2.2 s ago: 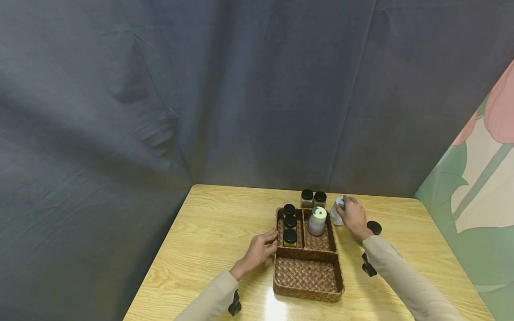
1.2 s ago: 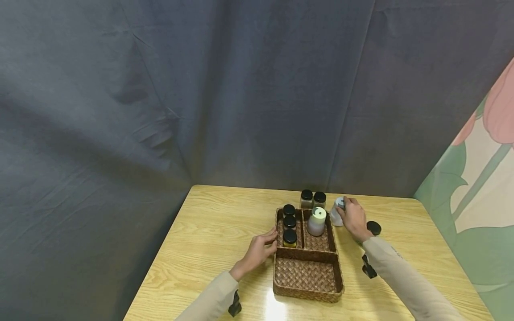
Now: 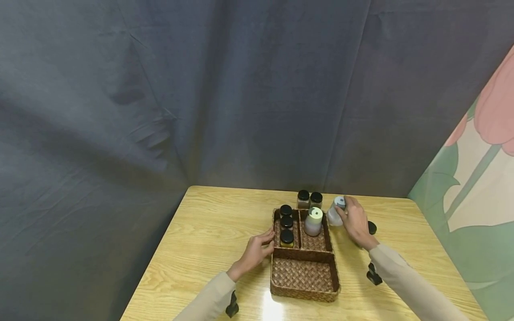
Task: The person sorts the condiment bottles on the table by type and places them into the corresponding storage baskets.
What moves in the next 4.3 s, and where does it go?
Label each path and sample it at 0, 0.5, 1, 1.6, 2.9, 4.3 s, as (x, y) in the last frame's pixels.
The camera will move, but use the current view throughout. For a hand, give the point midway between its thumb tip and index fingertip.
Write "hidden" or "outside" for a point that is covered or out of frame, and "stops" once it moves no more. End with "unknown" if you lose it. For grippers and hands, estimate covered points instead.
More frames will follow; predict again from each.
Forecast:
clear bottle with blue cap: (337, 211) (338, 211) (340, 212) (327, 221) (315, 234) (313, 237)
right hand: (346, 202) (348, 201) (349, 202) (336, 210) (323, 225) (321, 231)

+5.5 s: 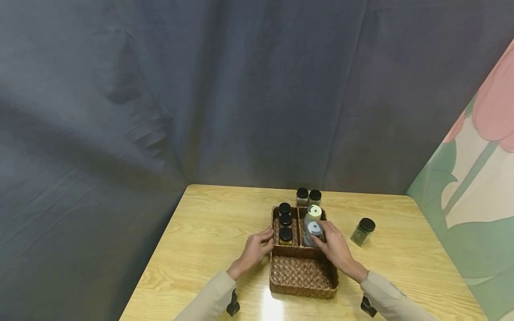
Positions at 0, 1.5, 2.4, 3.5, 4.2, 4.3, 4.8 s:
right hand: (320, 229) (327, 228) (358, 222) (372, 223) (369, 223) (369, 222) (364, 223)

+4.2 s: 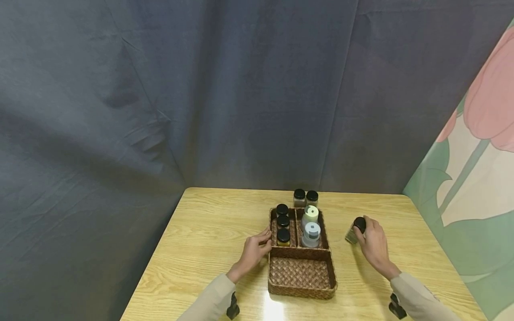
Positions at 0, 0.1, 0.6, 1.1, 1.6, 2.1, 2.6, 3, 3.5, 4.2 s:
black-lidded jar of green herbs: (356, 230) (355, 230) (351, 228) (348, 229) (344, 231) (339, 233) (329, 237) (320, 242) (309, 246) (296, 252)
right hand: (366, 222) (366, 222) (361, 222) (358, 222) (353, 223) (348, 225) (338, 229) (328, 233) (316, 239) (300, 246)

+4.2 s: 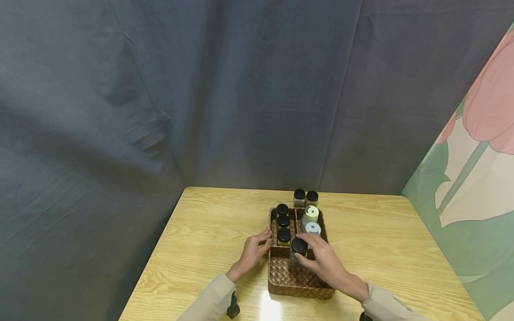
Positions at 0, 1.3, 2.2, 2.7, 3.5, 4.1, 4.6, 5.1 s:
black-lidded jar of green herbs: (297, 252) (283, 259) (278, 262) stops
right hand: (301, 245) (285, 250) (279, 255) (279, 255) (281, 249) (290, 237) (296, 229) (299, 226)

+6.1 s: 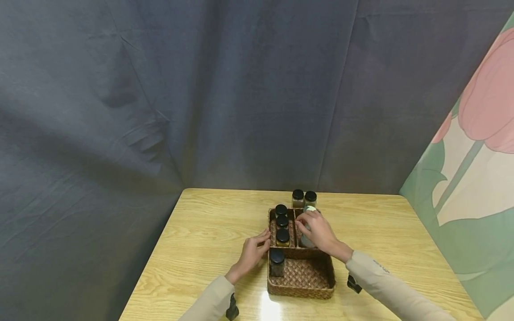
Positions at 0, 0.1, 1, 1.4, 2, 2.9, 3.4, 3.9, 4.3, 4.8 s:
right hand: (302, 223) (303, 222) (309, 215) (311, 212) (314, 205) (316, 197) stops

